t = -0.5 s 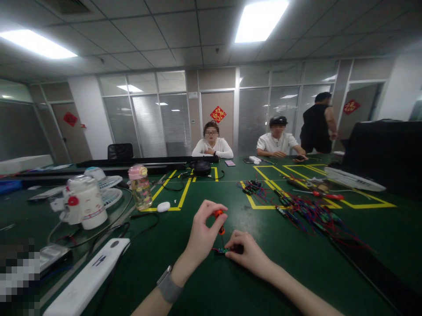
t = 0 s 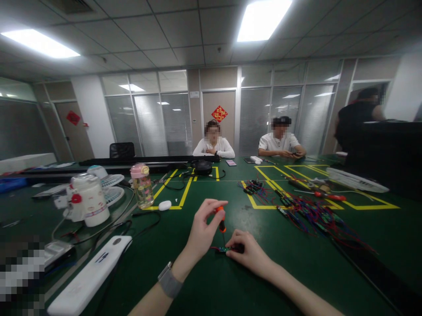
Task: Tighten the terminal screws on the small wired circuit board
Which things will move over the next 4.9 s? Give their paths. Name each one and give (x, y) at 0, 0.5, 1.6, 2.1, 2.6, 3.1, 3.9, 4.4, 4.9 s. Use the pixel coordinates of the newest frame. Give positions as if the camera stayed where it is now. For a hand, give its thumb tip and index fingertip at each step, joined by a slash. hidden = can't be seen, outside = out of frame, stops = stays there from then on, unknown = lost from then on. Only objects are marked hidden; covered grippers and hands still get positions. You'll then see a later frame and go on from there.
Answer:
left hand: (222, 209)/(227, 204) (222, 209)/(230, 202) (226, 212)/(229, 210) (224, 211)/(229, 209) (224, 211)/(229, 209) (226, 213)/(232, 209) (220, 207)/(212, 188) (224, 211)/(230, 202) (218, 206)/(221, 199)
right hand: (230, 253)/(226, 253) (229, 252)/(227, 253) (230, 252)/(228, 253) (229, 253)/(223, 231) (228, 239)/(239, 207) (229, 253)/(226, 252) stops

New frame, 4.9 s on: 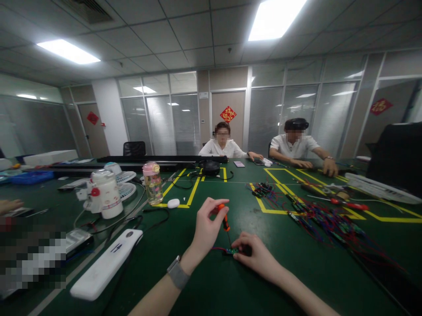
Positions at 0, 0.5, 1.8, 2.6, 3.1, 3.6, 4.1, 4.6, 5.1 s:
left hand: (226, 207)/(229, 200) (231, 215)/(236, 203) (228, 209)/(234, 201) (228, 208)/(232, 199) (227, 207)/(230, 203) (229, 210)/(234, 202) stops

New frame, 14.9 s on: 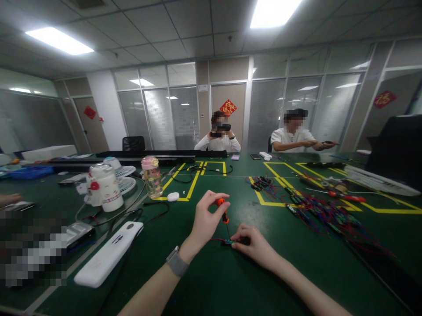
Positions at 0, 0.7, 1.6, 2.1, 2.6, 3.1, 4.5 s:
left hand: (227, 202)/(230, 195) (227, 202)/(231, 192) (226, 201)/(229, 193) (234, 203)/(240, 194) (231, 201)/(237, 192) (232, 201)/(238, 194) (228, 199)/(233, 191)

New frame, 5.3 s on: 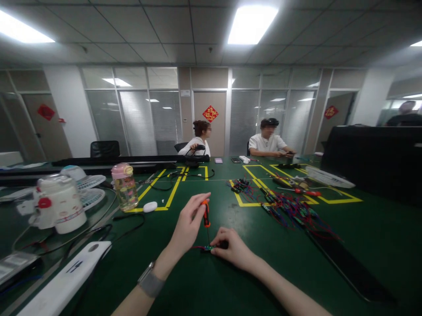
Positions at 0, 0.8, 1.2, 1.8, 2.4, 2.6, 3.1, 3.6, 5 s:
left hand: (207, 206)/(212, 196) (208, 206)/(213, 198) (207, 205)/(213, 199) (208, 206)/(213, 200) (207, 206)/(211, 200) (206, 205)/(212, 197) (207, 206)/(213, 199) (209, 208)/(211, 201) (210, 209)/(215, 204)

